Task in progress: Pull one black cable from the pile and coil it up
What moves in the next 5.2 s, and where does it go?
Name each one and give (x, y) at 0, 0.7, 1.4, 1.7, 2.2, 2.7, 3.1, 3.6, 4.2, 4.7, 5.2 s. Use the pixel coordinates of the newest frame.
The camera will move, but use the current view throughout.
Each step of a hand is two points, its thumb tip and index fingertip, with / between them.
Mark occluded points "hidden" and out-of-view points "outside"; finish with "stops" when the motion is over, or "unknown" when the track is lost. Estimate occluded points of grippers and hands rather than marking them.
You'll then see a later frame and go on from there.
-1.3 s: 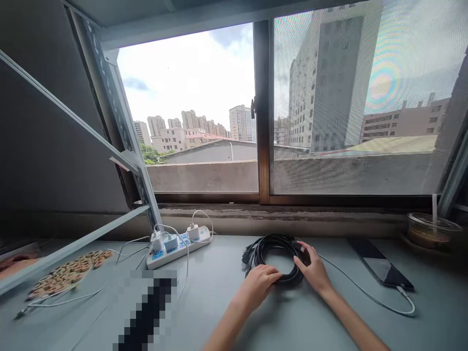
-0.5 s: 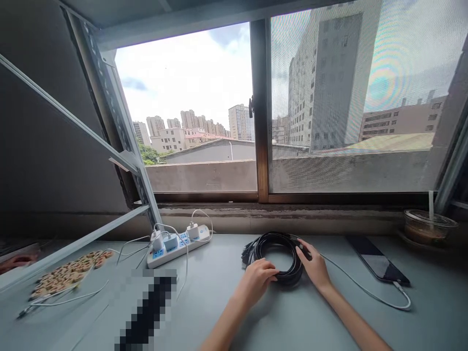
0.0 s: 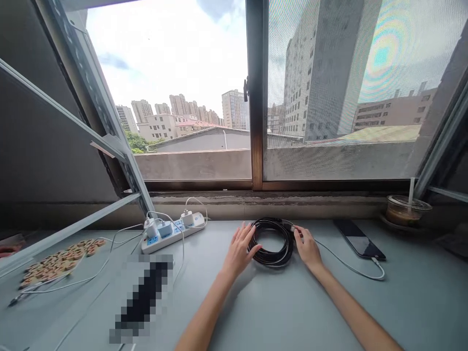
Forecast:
pile of coiled black cables: (271, 243) (269, 241) (270, 241) (267, 241) (227, 252) (208, 248) stops
single black HDMI cable: hidden hidden hidden hidden hidden hidden (216, 231) (212, 201) (252, 183) (261, 179) (271, 214)
left hand: (260, 245)/(257, 227) (260, 260)/(250, 230) (288, 267)/(282, 249) (288, 258)/(280, 253) (249, 259)/(242, 261) (230, 254)/(223, 249) (218, 238)/(221, 241) (197, 200)/(210, 204) (208, 182)/(222, 198) (167, 182)/(191, 185) (193, 183)/(212, 214)
right hand: (296, 231)/(292, 228) (286, 239)/(283, 229) (294, 229)/(290, 228) (296, 226)/(294, 227) (297, 229)/(295, 231) (298, 233)/(294, 232) (297, 231)/(295, 233) (278, 227)/(272, 232) (313, 167)/(291, 170) (372, 166)/(348, 162) (380, 176)/(363, 207)

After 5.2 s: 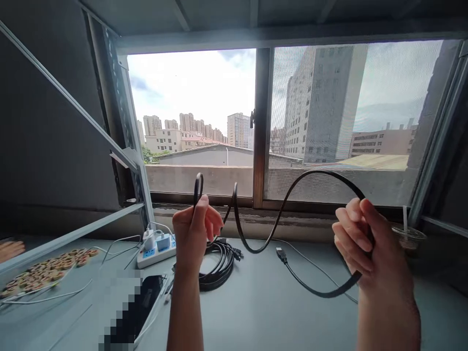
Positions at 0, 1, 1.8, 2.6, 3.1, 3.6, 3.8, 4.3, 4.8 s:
single black HDMI cable: (274, 226) (271, 243) (266, 249) (288, 227) (284, 234) (288, 229) (290, 231) (287, 207) (275, 215)
left hand: (209, 196)/(221, 225) (266, 209)/(275, 236) (265, 216)/(262, 228) (263, 201)/(258, 227) (262, 207)/(256, 228) (299, 236)/(306, 280) (295, 232)/(305, 258) (264, 202)/(271, 195) (254, 199)/(258, 195)
right hand: (361, 199)/(351, 225) (276, 222)/(269, 211) (270, 224)/(268, 216) (306, 206)/(307, 194) (295, 210)/(292, 196) (293, 225)/(292, 232) (290, 232)/(295, 240) (314, 195)/(310, 182) (288, 202)/(288, 184)

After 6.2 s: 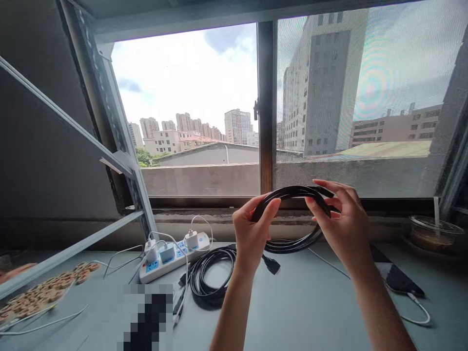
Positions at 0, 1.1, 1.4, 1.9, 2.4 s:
single black HDMI cable: (292, 218) (291, 218) (285, 217) (304, 228) (301, 236)
left hand: (276, 198)/(276, 197) (256, 193)/(256, 219) (266, 201)/(256, 215) (278, 199)/(271, 220) (290, 213)/(280, 227)
right hand: (307, 198)/(315, 182) (309, 206)/(305, 218) (307, 206)/(300, 222) (359, 194)/(318, 194) (311, 206)/(303, 198)

